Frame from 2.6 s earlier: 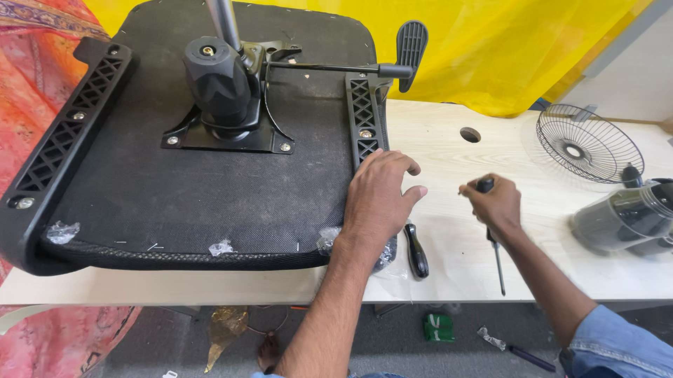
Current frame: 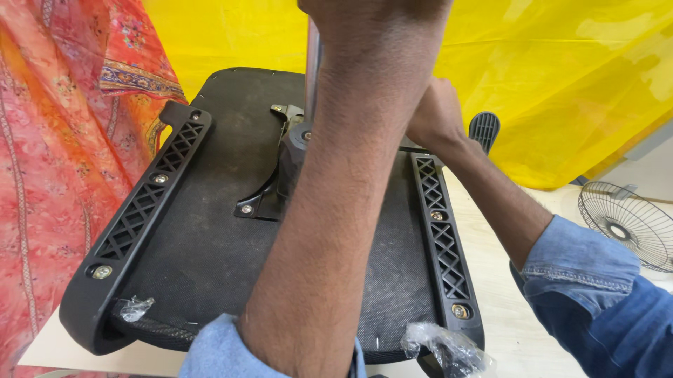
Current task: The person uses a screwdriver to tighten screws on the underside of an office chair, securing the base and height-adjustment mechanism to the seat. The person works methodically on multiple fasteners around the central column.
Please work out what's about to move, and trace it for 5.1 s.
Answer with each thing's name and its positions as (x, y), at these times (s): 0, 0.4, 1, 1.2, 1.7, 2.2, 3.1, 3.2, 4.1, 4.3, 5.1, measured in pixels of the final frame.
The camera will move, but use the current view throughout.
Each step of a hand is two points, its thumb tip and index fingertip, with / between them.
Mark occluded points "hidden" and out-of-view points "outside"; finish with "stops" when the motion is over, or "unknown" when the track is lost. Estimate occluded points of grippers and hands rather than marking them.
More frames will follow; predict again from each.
black-handled screwdriver: hidden hidden (359, 79) (357, 78) (380, 101) (370, 103) (364, 106) (364, 108) (370, 103) (370, 103) (366, 107)
small metal screw: hidden hidden hidden hidden (360, 110) hidden hidden hidden (351, 115) (351, 116) (346, 117)
right hand: (384, 108)/(401, 102) (369, 93)/(385, 85) (341, 95)/(353, 79) (350, 93)/(350, 87) (362, 114)/(364, 109) (357, 117)/(355, 109) (352, 117)/(353, 111) (353, 118)/(355, 111) (356, 117)/(358, 109) (356, 117)/(357, 109) (351, 121)/(352, 115)

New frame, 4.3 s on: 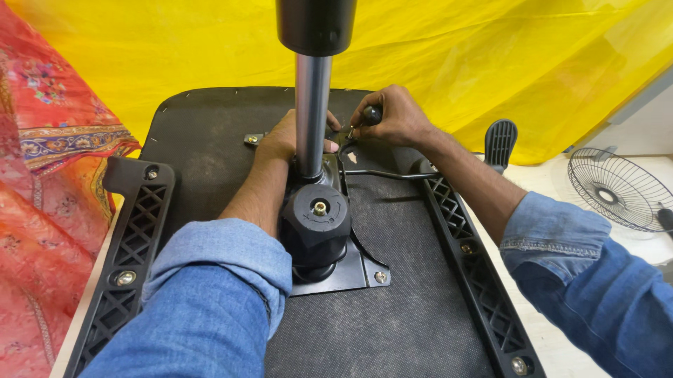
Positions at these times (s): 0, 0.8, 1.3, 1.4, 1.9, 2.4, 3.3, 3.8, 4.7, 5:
black-handled screwdriver: (371, 116) (367, 121) (361, 121) (361, 120) (367, 122) (384, 99) (383, 67) (383, 64) (382, 61) (375, 59)
left hand: (333, 153)/(336, 126) (335, 154)/(339, 126) (338, 153)/(339, 125) (337, 153)/(339, 125) (336, 153)/(338, 126) (352, 136)/(349, 118) stops
right hand: (356, 135)/(356, 124) (351, 140)/(350, 131) (341, 142)/(358, 131) (339, 140)/(357, 129) (348, 136)/(356, 129) (375, 112)/(381, 86) (396, 25)/(405, 19) (385, 28)/outside (373, 34)/outside (366, 21)/outside

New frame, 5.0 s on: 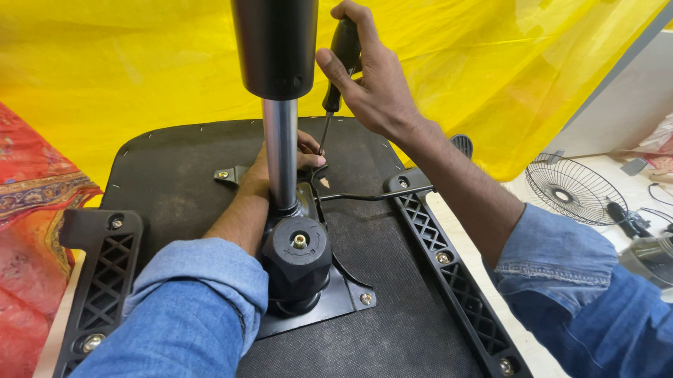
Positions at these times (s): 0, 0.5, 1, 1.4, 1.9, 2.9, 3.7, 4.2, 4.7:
right hand: (322, 59)/(337, 18) (328, 59)/(333, 18) (335, 52)/(340, 24) (334, 60)/(350, 28) (352, 43)/(346, 11) (354, 52)/(346, 14) (336, 61)/(353, 27) (329, 54)/(337, 30) (330, 48)/(341, 31)

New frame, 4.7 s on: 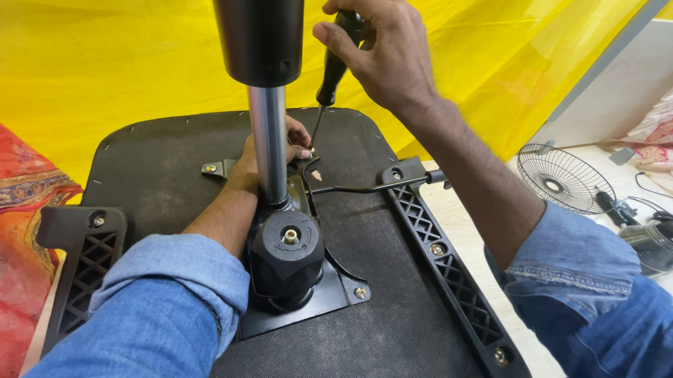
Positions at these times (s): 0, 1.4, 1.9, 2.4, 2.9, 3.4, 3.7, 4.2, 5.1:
right hand: (320, 33)/(331, 14) (321, 36)/(322, 2) (327, 41)/outside (335, 38)/(330, 7) (334, 36)/(328, 7) (341, 38)/(335, 12) (336, 35)/(335, 14) (332, 37)/(335, 14) (329, 39)/(332, 19)

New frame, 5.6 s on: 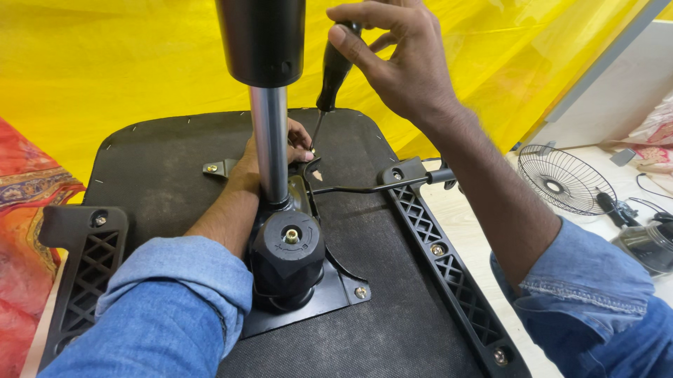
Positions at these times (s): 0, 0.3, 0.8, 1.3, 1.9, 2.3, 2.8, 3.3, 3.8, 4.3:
right hand: (338, 37)/(332, 16) (338, 34)/(333, 11) (339, 36)/(336, 11) (338, 35)/(331, 12) (334, 51)/(343, 16) (346, 38)/(335, 12) (347, 44)/(337, 19) (340, 42)/(332, 12) (341, 44)/(334, 15) (348, 41)/(338, 12)

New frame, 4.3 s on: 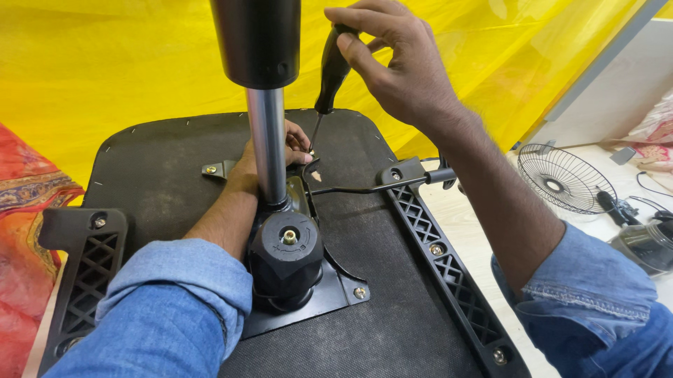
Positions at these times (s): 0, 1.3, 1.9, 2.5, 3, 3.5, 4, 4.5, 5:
right hand: (345, 43)/(335, 14) (334, 83)/(336, 11) (339, 61)/(338, 7) (337, 51)/(334, 7) (337, 47)/(331, 10) (349, 44)/(336, 17) (348, 45)/(337, 19) stops

